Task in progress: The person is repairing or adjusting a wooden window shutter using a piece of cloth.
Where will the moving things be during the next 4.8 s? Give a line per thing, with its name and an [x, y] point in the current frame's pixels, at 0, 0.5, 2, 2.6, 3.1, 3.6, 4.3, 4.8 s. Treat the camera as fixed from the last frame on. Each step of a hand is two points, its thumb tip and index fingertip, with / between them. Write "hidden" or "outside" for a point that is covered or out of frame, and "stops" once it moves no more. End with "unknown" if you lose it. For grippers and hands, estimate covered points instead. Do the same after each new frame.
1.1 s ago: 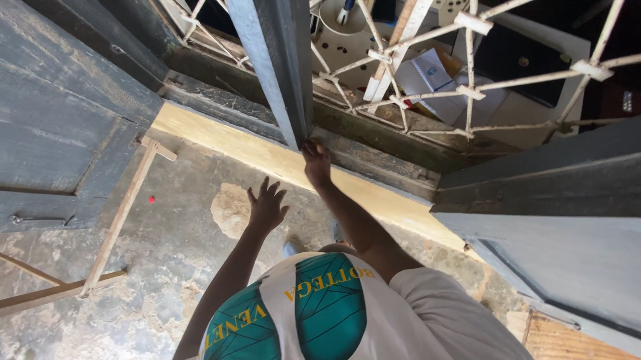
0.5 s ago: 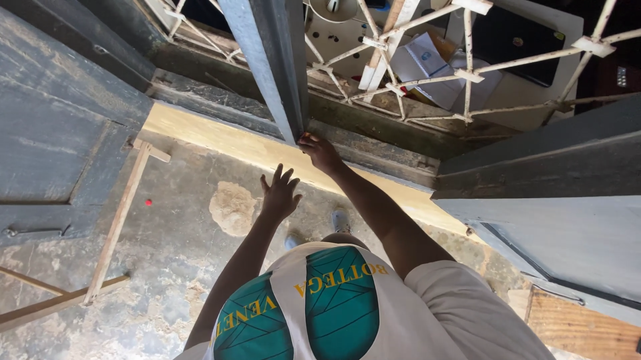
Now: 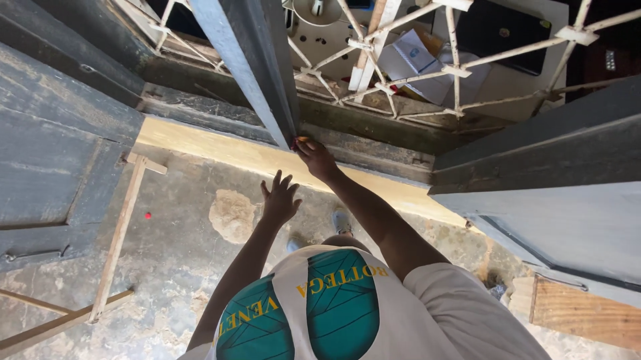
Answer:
dark blue and red patterned cloth: [299, 143] [321, 155] [344, 158] [347, 158] [326, 151] [383, 167] [330, 147] [301, 154]
right hand: [302, 154]/[296, 145] [321, 165]/[315, 157] [342, 168]/[337, 159] [344, 169]/[340, 157] [331, 166]/[324, 151] [381, 180]/[377, 162] [328, 161]/[326, 147] [301, 153]/[290, 146]

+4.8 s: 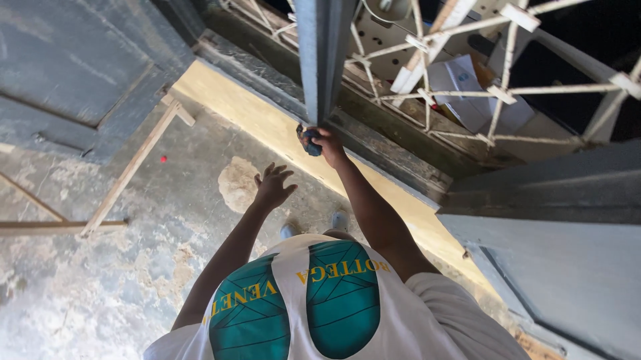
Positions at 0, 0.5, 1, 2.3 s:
dark blue and red patterned cloth: [311, 142] [305, 159] [303, 163] [295, 172]
left hand: [296, 188]/[292, 173] [278, 161]/[279, 152] [273, 161]/[273, 160] [276, 173]/[284, 164]
right hand: [312, 140]/[305, 130] [307, 148]/[300, 147] [315, 146]/[311, 147] [320, 187]/[310, 188]

